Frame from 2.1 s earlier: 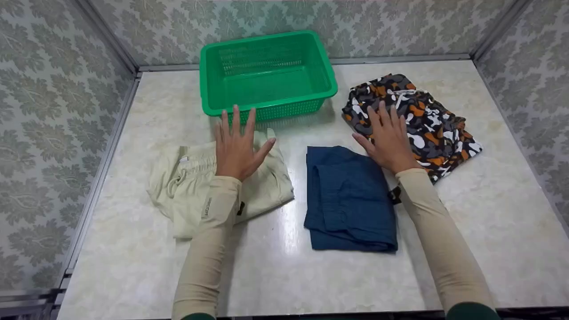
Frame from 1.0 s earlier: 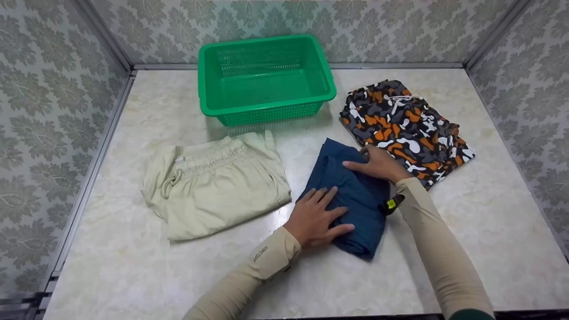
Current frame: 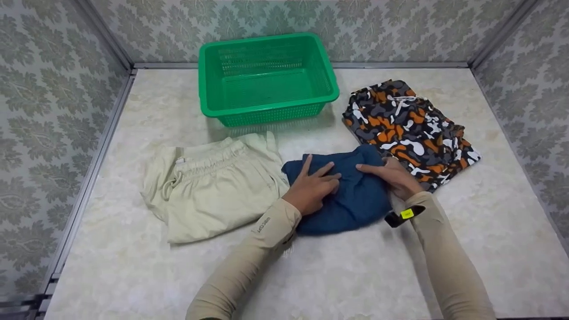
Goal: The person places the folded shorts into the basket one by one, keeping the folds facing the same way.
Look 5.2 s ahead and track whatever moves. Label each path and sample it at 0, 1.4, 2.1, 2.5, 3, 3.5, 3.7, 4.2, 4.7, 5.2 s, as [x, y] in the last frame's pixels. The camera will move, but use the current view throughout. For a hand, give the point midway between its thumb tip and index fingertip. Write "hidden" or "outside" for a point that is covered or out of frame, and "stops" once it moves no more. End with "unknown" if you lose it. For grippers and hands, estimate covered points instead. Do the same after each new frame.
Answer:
folded blue shorts: [342, 191] [341, 165] [329, 165] [307, 139] [289, 108] [274, 82] [271, 74] [270, 87] stops
left hand: [320, 191] [315, 173] [300, 159] [272, 125] [253, 101] [234, 74] [232, 64] [232, 81] [253, 115] [259, 178]
right hand: [358, 163] [351, 140] [354, 134] [339, 130] [321, 97] [309, 74] [304, 76] [299, 86] [319, 95] [336, 134]

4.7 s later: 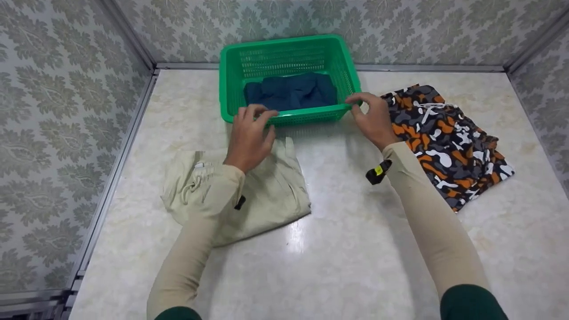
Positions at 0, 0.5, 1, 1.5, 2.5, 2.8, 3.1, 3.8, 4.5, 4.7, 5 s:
folded cream shorts: [244, 191] [237, 192] [269, 190] [299, 184] [327, 185] [330, 184] [333, 185] [335, 185] [327, 148] [316, 123] [303, 102]
left hand: [273, 122] [277, 186] [310, 186] [342, 191] [281, 164] [273, 167] [278, 168] [279, 166] [265, 132] [255, 108] [246, 85]
right hand: [343, 102] [359, 143] [345, 161] [348, 168] [356, 166] [360, 166] [363, 166] [366, 172] [364, 137] [354, 115] [340, 94]

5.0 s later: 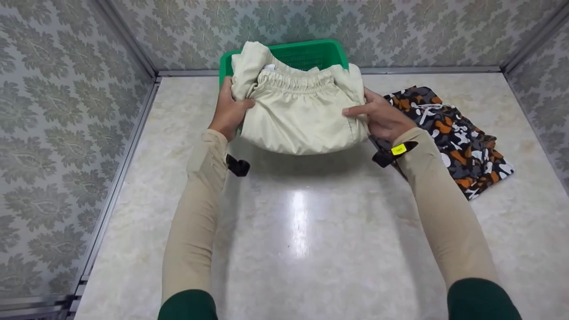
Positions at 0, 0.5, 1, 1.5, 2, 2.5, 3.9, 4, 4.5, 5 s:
folded cream shorts: [300, 105] [293, 89] [286, 80] [286, 85] [286, 83] [287, 89] stops
orange camouflage shorts: [445, 140] [445, 140] [445, 140] [445, 140] [445, 140] [436, 140] [405, 174] [402, 176] [379, 185] [369, 186]
left hand: [245, 90] [240, 71] [235, 70] [277, 101] [278, 102] [293, 133] [331, 154] [330, 153] [325, 168] [313, 175]
right hand: [337, 97] [330, 80] [323, 75] [302, 100] [306, 101] [373, 107] [349, 191] [346, 197] [334, 216] [337, 203]

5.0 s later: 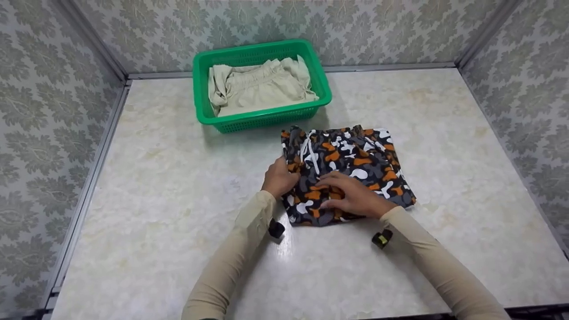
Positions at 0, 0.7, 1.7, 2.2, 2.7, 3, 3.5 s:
orange camouflage shorts: [344, 175] [311, 181] [308, 181] [295, 142] [275, 100] [266, 89] [257, 77]
left hand: [291, 168] [262, 173] [254, 184] [240, 153] [217, 99] [212, 86] [210, 78]
right hand: [315, 193] [355, 151] [338, 160] [335, 124] [314, 80] [303, 77] [297, 74]

